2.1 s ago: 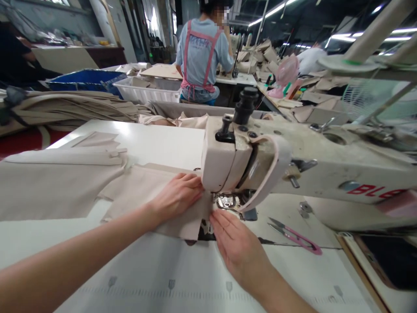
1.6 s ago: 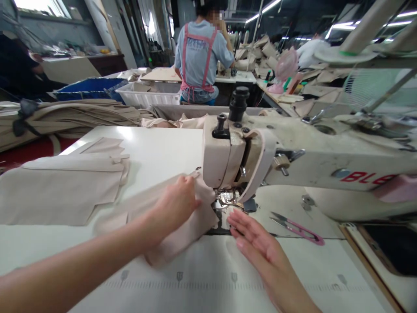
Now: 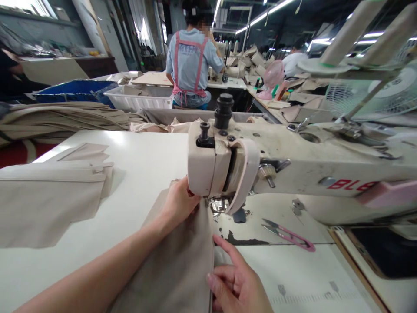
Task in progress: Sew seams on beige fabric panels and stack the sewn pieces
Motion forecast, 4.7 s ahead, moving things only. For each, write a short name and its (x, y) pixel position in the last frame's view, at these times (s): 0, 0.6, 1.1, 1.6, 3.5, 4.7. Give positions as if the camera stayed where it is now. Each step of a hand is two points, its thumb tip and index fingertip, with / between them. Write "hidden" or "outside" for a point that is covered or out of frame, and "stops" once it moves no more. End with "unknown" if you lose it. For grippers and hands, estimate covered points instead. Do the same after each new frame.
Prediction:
beige fabric panel: (173, 261) (170, 248) (164, 265) (169, 276) (171, 208) (145, 238)
left hand: (195, 194)/(196, 198) (182, 292)/(174, 303) outside outside (190, 250)/(206, 251) (185, 257)/(193, 237)
right hand: (204, 270)/(211, 237) (206, 278)/(202, 257) (203, 299)/(189, 285) outside (214, 254)/(202, 250) (207, 268)/(197, 258)

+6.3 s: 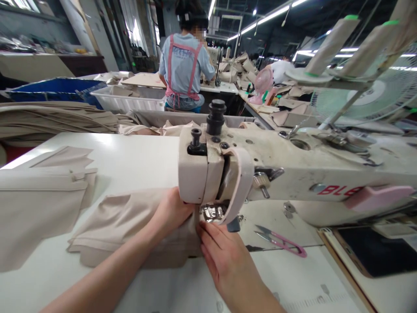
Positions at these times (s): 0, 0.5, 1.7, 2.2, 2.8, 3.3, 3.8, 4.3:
beige fabric panel: (135, 227) (132, 225) (134, 212) (134, 213) (132, 213) stops
left hand: (193, 199)/(195, 202) (193, 236)/(200, 236) (194, 219)/(201, 222) (194, 219)/(202, 222) (194, 220)/(198, 225) stops
right hand: (204, 244)/(194, 227) (210, 276)/(196, 250) (215, 249)/(198, 224) (214, 249)/(199, 221) (216, 248)/(199, 222) (219, 247)/(201, 222) (220, 244)/(201, 222) (220, 239)/(202, 220)

